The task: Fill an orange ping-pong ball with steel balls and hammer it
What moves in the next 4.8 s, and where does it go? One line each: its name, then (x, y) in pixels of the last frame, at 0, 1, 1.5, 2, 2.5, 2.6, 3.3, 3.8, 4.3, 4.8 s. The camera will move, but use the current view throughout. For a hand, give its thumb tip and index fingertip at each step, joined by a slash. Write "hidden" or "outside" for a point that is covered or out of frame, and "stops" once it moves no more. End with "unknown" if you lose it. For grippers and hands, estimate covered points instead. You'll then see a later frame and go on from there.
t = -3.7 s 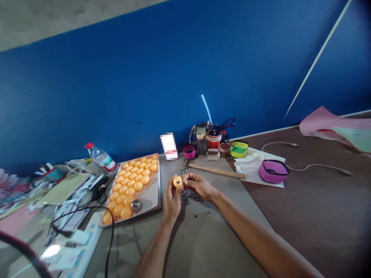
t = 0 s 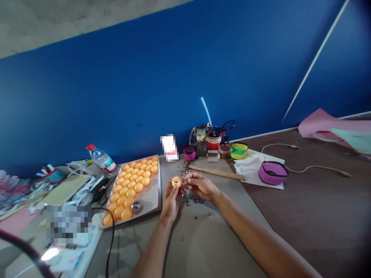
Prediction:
right hand: (188, 181)/(187, 179) (185, 184)/(186, 184) (184, 185)/(186, 185) (185, 185)/(186, 184) (185, 185)/(186, 184) (185, 185)/(187, 185) (186, 184)/(188, 185) (185, 184)/(188, 185) (184, 181)/(187, 183) (187, 190)/(188, 191)

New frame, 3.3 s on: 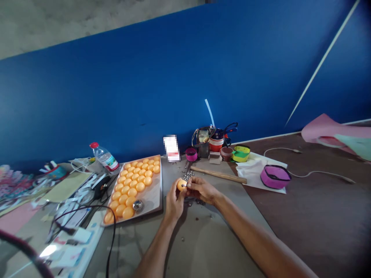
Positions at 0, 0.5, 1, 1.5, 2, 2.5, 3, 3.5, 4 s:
right hand: (188, 185)/(190, 185) (187, 185)/(189, 186) (186, 181)/(188, 184) (188, 190)/(189, 192) (190, 190)/(190, 195) (190, 191)/(189, 193) (192, 189)/(191, 192) (191, 184)/(190, 187) (190, 183)/(189, 184)

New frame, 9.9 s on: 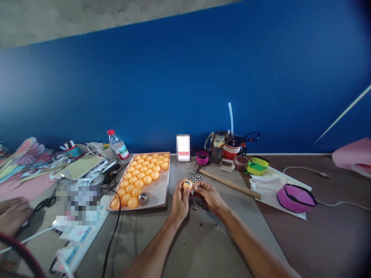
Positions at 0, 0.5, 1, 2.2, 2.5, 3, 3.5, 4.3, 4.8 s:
wooden-handled hammer: (227, 182) (227, 182) (227, 182) (227, 182) (227, 182) (227, 182) (227, 182) (224, 182) (212, 173)
right hand: (194, 188)/(195, 190) (194, 186)/(195, 189) (195, 187)/(196, 189) (194, 188)/(198, 189) (195, 188)/(199, 190) (201, 180)/(199, 186) (213, 173)/(210, 179) (223, 181)/(219, 177) (216, 177)/(211, 173)

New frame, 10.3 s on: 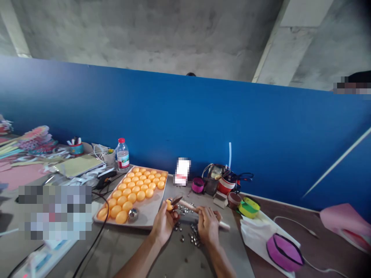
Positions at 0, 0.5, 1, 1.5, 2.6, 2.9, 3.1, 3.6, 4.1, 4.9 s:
orange ping-pong ball with a hole: (169, 205) (170, 204) (175, 205) (176, 207) (179, 209) (178, 209) (178, 206) (178, 206) (179, 207) (181, 206)
wooden-handled hammer: (197, 210) (202, 209) (214, 208) (217, 212) (219, 216) stops
small steel ball: hidden hidden hidden hidden hidden hidden (200, 213) (188, 209) (184, 212) (187, 211)
left hand: (169, 199)/(172, 201) (168, 199)/(174, 204) (172, 201)/(176, 206) (175, 203)/(178, 207) (178, 205)/(181, 209) (178, 206)/(181, 207) (179, 207)/(179, 200) (177, 205)/(179, 199) (177, 204)/(180, 202) (183, 211)/(183, 203)
right hand: (204, 211)/(199, 210) (205, 211)/(200, 210) (215, 207)/(212, 205) (216, 209)/(214, 207) (192, 215)/(187, 217) (193, 213)/(189, 214) (197, 211)/(195, 212) (190, 210)/(189, 209) (185, 212)/(185, 214) (190, 210)/(189, 211)

